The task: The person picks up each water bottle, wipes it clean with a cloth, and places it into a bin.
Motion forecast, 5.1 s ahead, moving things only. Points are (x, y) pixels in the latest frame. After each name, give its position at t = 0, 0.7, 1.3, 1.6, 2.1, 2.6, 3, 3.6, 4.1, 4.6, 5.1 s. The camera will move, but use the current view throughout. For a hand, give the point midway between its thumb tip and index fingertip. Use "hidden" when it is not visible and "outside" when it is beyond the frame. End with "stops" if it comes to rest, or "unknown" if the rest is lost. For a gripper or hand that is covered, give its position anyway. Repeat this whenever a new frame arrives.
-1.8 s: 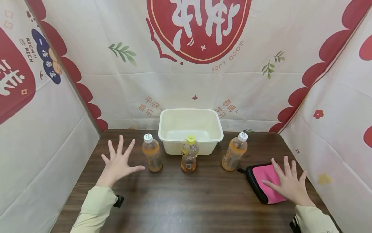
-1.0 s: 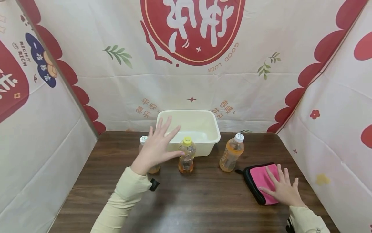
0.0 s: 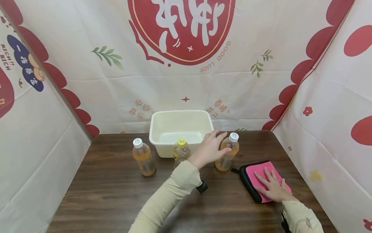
pink cloth with black edging: (261, 182) (261, 182) (261, 182) (262, 180) (265, 178) (265, 178) (266, 175) (251, 152) (242, 150) (237, 165) (238, 161)
right hand: (261, 180) (259, 181) (258, 181) (259, 180) (263, 176) (265, 175) (268, 173) (258, 153) (248, 152) (242, 165) (244, 162)

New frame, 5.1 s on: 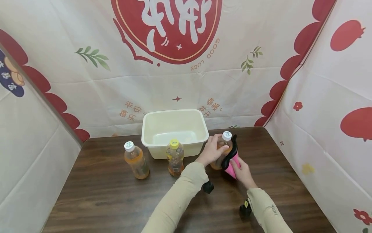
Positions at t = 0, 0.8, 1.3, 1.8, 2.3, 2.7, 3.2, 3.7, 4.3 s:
pink cloth with black edging: (231, 159) (231, 158) (230, 165) (233, 144) (229, 165) (229, 168) (240, 148) (234, 146) (230, 166)
right hand: (237, 159) (236, 158) (235, 160) (239, 146) (233, 162) (233, 165) (245, 149) (239, 147) (235, 163)

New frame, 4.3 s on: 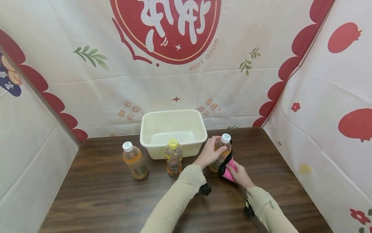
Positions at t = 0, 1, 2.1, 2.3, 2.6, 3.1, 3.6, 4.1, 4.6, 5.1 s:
pink cloth with black edging: (228, 166) (233, 148) (232, 145) (232, 147) (232, 157) (228, 171) (240, 155) (231, 146) (230, 160) (229, 169)
right hand: (233, 163) (238, 151) (238, 147) (238, 149) (236, 158) (233, 169) (245, 155) (237, 148) (236, 158) (234, 165)

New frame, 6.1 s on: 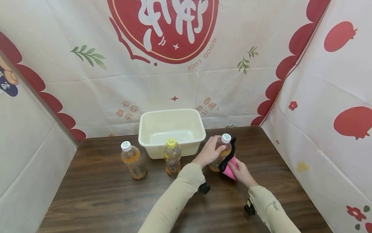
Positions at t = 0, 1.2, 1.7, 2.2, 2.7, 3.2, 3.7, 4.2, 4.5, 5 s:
pink cloth with black edging: (229, 162) (231, 157) (227, 170) (237, 153) (230, 142) (231, 151) (226, 169) (232, 152) (231, 149) (226, 167)
right hand: (234, 161) (236, 156) (232, 165) (242, 153) (235, 143) (236, 151) (230, 165) (237, 152) (236, 148) (231, 165)

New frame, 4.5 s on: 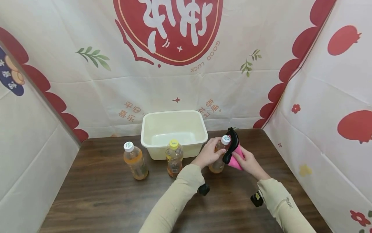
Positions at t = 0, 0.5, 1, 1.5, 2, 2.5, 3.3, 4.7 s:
pink cloth with black edging: (233, 151) (228, 169) (231, 162) (233, 149) (228, 170) (240, 166) (246, 179) (241, 181)
right hand: (238, 150) (233, 167) (237, 160) (238, 151) (234, 168) (246, 169) (244, 179) (212, 138)

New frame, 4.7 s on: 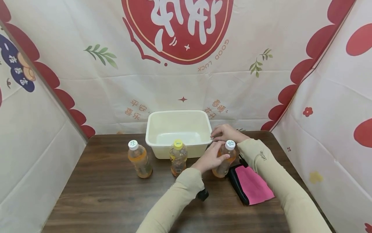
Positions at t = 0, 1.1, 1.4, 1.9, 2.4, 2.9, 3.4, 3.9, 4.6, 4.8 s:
white-capped clear bottle with orange label: (224, 160) (210, 130) (196, 106) (190, 111) (196, 124) (197, 129) stops
left hand: (234, 149) (219, 112) (203, 90) (198, 99) (202, 112) (203, 121) (202, 121) (191, 103) (178, 140) (181, 148)

